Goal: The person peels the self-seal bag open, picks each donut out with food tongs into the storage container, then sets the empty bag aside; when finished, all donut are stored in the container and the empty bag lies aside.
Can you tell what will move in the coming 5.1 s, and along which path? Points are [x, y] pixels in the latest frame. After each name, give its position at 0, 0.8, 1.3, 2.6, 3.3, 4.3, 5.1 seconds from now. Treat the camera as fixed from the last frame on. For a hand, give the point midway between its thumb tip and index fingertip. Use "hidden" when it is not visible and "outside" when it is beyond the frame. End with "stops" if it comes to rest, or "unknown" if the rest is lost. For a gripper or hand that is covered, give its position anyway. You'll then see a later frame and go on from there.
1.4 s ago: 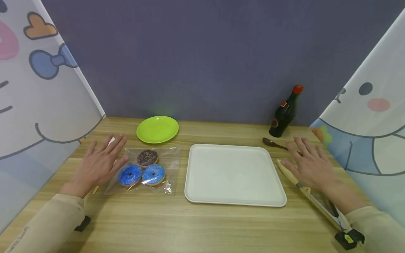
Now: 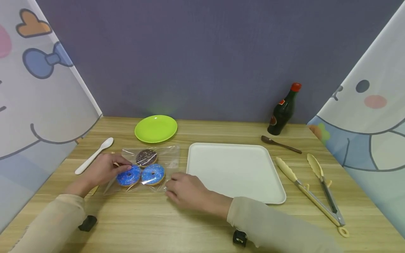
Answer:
right hand: [166, 197] [167, 195] [174, 195] [169, 175] [179, 173] [177, 164] [180, 160]

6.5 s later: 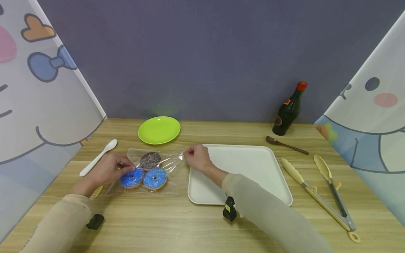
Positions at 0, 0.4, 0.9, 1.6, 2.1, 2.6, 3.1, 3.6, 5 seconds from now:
right hand: [183, 156] [189, 157] [186, 164] [186, 175] [193, 176] [238, 189] [287, 188] [319, 190] [330, 197]

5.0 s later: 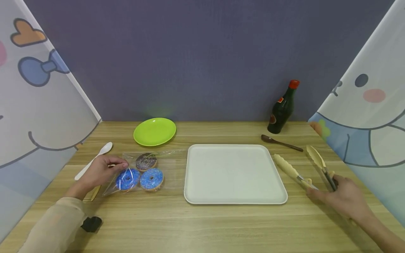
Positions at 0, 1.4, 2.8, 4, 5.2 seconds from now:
light blue sprinkled donut: [152, 179] [152, 179] [152, 179] [152, 179] [162, 173]
yellow-tipped metal food tongs: [315, 179] [231, 176] [200, 173] [189, 171] [200, 171]
right hand: [324, 193] [240, 182] [207, 177] [195, 173] [208, 176]

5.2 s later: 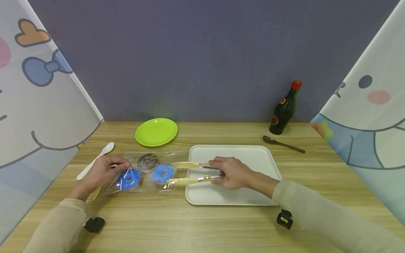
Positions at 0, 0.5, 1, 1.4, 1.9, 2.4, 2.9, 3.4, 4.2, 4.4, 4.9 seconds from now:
light blue sprinkled donut: [163, 174] [178, 168] [195, 162] [203, 160] stops
yellow-tipped metal food tongs: [202, 172] [216, 172] [231, 169] [236, 168] [237, 169] [243, 171] [225, 180] [212, 176] [197, 173] [190, 172] [179, 170]
right hand: [209, 176] [224, 176] [240, 174] [246, 173] [248, 173] [253, 177] [234, 186] [219, 183] [203, 179] [197, 177] [185, 176]

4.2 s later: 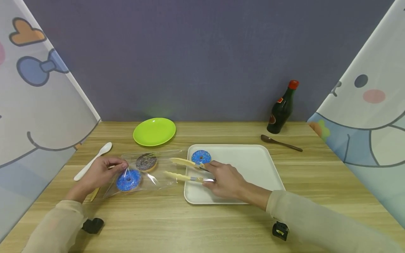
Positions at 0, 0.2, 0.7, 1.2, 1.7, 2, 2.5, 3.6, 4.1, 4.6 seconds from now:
chocolate sprinkled donut: [146, 162] [146, 162] [146, 162] [146, 162] [147, 163] [149, 165] [159, 169] [193, 175] [214, 175] [224, 168]
yellow-tipped metal food tongs: [196, 173] [189, 171] [178, 170] [173, 170] [175, 171] [179, 174] [191, 180] [229, 190] [250, 191] [257, 185]
right hand: [202, 178] [196, 176] [184, 176] [180, 176] [181, 178] [186, 182] [199, 187] [239, 199] [261, 200] [270, 194]

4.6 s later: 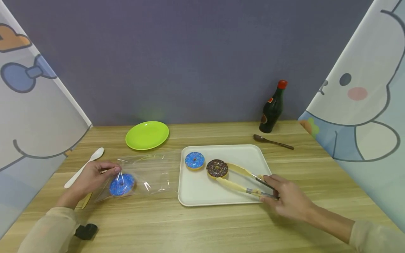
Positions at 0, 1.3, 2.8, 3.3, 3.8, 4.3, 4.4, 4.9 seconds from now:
chocolate sprinkled donut: [217, 169] [221, 158] stops
yellow-tipped metal food tongs: [251, 183] [251, 174] [232, 187] [210, 183] [198, 177] [181, 178] [178, 179] [167, 180]
right hand: [263, 192] [261, 181] [243, 194] [221, 190] [206, 182] [188, 181] [184, 182] [174, 183]

